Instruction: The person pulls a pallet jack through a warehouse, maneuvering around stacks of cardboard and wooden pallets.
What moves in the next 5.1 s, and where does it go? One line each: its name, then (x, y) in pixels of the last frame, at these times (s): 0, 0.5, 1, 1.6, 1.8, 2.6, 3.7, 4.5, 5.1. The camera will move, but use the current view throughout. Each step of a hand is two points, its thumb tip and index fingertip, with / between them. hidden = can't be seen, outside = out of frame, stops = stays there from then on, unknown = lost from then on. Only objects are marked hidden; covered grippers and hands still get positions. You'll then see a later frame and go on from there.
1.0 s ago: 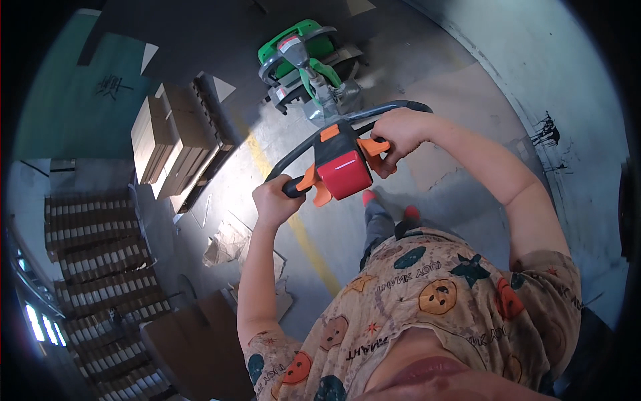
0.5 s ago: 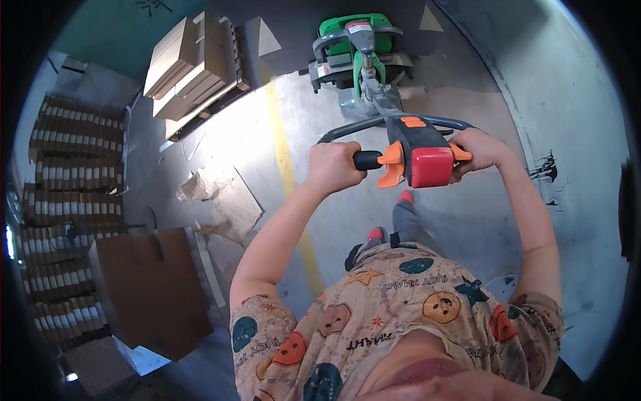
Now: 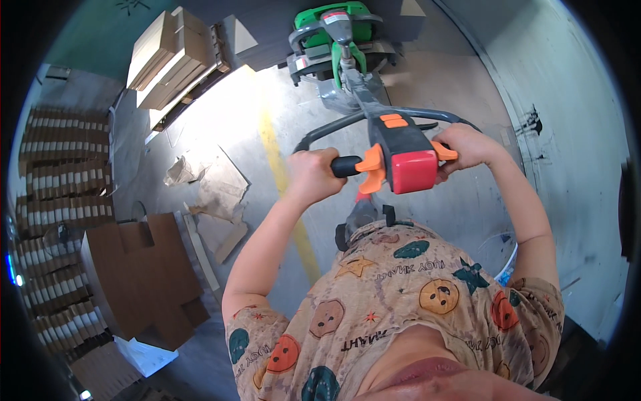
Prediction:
green pallet jack with red and orange handle: (349, 68) (362, 59) (380, 43) (401, 50) (417, 52) (482, 94) (477, 73) (484, 77) (467, 75)
left hand: (339, 174)/(333, 167) (311, 171)/(307, 161) (334, 178)/(329, 169) (349, 188)/(342, 177) (364, 192)/(358, 182) (403, 194)/(395, 180) (397, 188)/(388, 174) (406, 187)/(397, 172) (391, 193)/(371, 172)
right hand: (443, 183)/(439, 159) (412, 181)/(421, 157) (438, 189)/(446, 162) (453, 182)/(443, 143) (463, 189)/(448, 146) (493, 192)/(484, 171) (503, 187)/(487, 159) (500, 183)/(489, 160) (487, 185)/(484, 163)

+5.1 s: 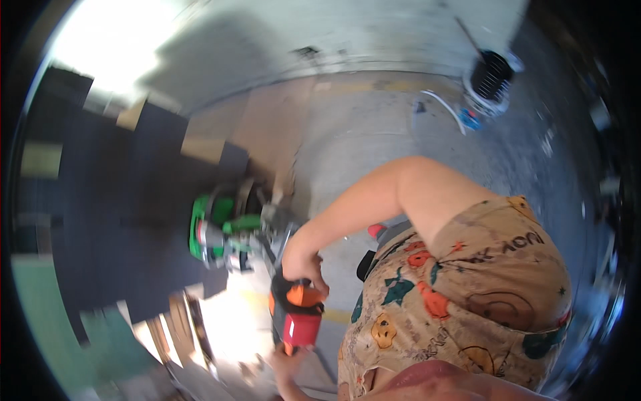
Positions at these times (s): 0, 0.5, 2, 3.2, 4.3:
green pallet jack with red and orange handle: (245, 241) (232, 304) (281, 336) (329, 312) (336, 294)
left hand: (305, 344)/(291, 340) (278, 323)/(270, 324) (382, 368)/(364, 369) (426, 339)/(415, 344) (436, 336)/(426, 339)
right hand: (326, 291)/(314, 272) (302, 275)/(290, 263) (426, 305)/(409, 281) (469, 267)/(452, 249) (483, 270)/(470, 247)

